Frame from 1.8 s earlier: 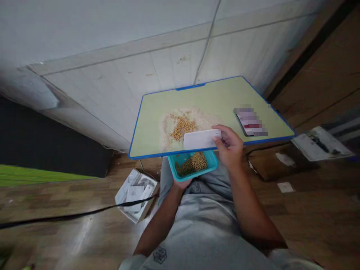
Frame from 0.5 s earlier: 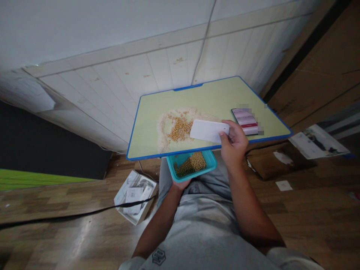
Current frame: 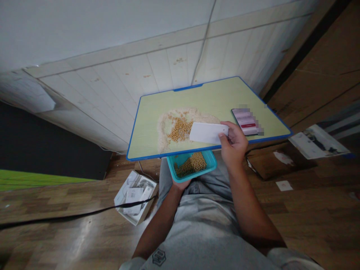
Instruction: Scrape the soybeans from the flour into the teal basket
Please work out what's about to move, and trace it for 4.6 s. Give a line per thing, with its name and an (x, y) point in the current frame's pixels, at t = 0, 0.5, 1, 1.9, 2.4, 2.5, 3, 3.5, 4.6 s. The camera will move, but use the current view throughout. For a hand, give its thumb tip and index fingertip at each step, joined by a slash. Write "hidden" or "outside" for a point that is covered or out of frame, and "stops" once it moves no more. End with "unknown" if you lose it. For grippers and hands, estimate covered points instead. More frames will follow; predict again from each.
white rectangular scraper: (209, 133) (210, 133) (207, 135) (205, 137) (211, 132) (212, 131) (210, 134) (216, 127) (212, 131)
right hand: (219, 133)/(220, 124) (220, 133)/(221, 125) (217, 134)/(218, 126) (216, 135)/(216, 127) (221, 133)/(221, 124) (222, 132)/(222, 124) (219, 134)/(220, 124) (226, 131)/(229, 122) (222, 132)/(222, 123)

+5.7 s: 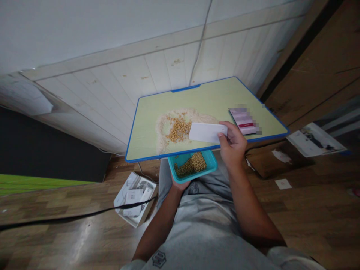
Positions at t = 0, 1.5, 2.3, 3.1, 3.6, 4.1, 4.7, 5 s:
white rectangular scraper: (208, 133) (192, 136) (192, 140) (193, 138) (200, 131) (202, 129) (197, 135) (195, 138)
right hand: (218, 133)/(219, 125) (203, 136)/(199, 130) (202, 138)/(199, 132) (203, 137)/(201, 129) (209, 133)/(208, 124) (211, 130)/(211, 121) (207, 135)/(205, 127) (204, 136)/(202, 130)

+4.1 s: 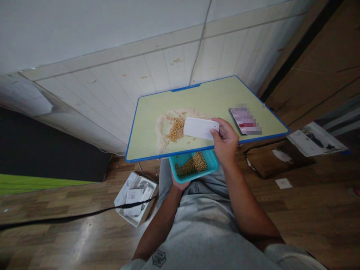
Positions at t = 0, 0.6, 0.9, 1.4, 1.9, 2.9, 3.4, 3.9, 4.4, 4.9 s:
white rectangular scraper: (201, 128) (196, 135) (194, 138) (194, 140) (203, 130) (208, 128) (203, 130) (195, 136) (193, 141) (202, 131)
right hand: (211, 130)/(210, 121) (206, 134)/(204, 127) (204, 136)/(201, 130) (203, 138)/(200, 131) (213, 130)/(214, 123) (218, 131)/(216, 122) (213, 132)/(210, 125) (205, 135)/(202, 128) (202, 138)/(199, 132) (212, 132)/(211, 125)

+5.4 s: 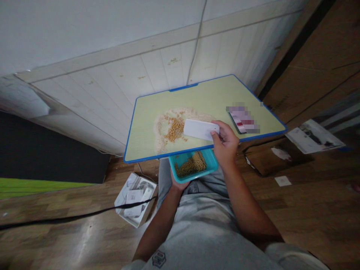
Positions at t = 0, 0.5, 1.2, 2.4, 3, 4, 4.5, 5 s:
white rectangular scraper: (201, 130) (190, 138) (186, 143) (212, 127) (209, 131) (201, 136) (200, 138) (197, 133)
right hand: (211, 131)/(210, 124) (201, 136)/(197, 130) (197, 139)/(193, 134) (221, 129)/(224, 120) (218, 131)/(219, 122) (211, 134)/(210, 126) (210, 136)/(209, 128) (206, 134)/(208, 124)

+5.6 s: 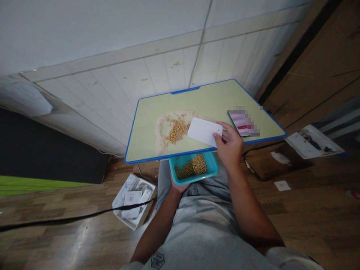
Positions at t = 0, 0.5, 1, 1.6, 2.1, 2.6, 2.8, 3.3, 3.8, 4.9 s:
white rectangular scraper: (205, 132) (210, 124) (206, 120) (206, 124) (205, 128) (203, 130) (201, 133) (191, 136) (186, 137) (188, 138)
teal plastic basket: (194, 167) (194, 168) (193, 168) (193, 168) (193, 168) (193, 168) (193, 168) (190, 168) (187, 167) (187, 167)
right hand: (213, 134)/(215, 124) (217, 127)/(221, 117) (214, 123)/(215, 111) (214, 126)/(213, 116) (214, 129)/(212, 120) (212, 130)/(211, 122) (210, 132)/(209, 124) (200, 135)/(198, 128) (195, 136)/(193, 129) (198, 136)/(195, 130)

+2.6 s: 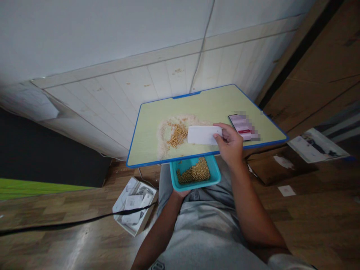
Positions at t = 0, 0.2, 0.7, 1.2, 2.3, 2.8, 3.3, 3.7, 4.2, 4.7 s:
white rectangular scraper: (205, 135) (203, 137) (193, 140) (188, 142) (190, 143) (185, 139) (184, 138) (181, 138) (181, 141) (182, 145)
right hand: (214, 135)/(212, 127) (211, 137)/(210, 128) (202, 140)/(200, 133) (197, 141)/(195, 133) (199, 141)/(197, 135) (195, 139)/(192, 132) (193, 137)/(189, 131) (191, 136)/(186, 130) (191, 138)/(185, 132) (191, 141)/(187, 137)

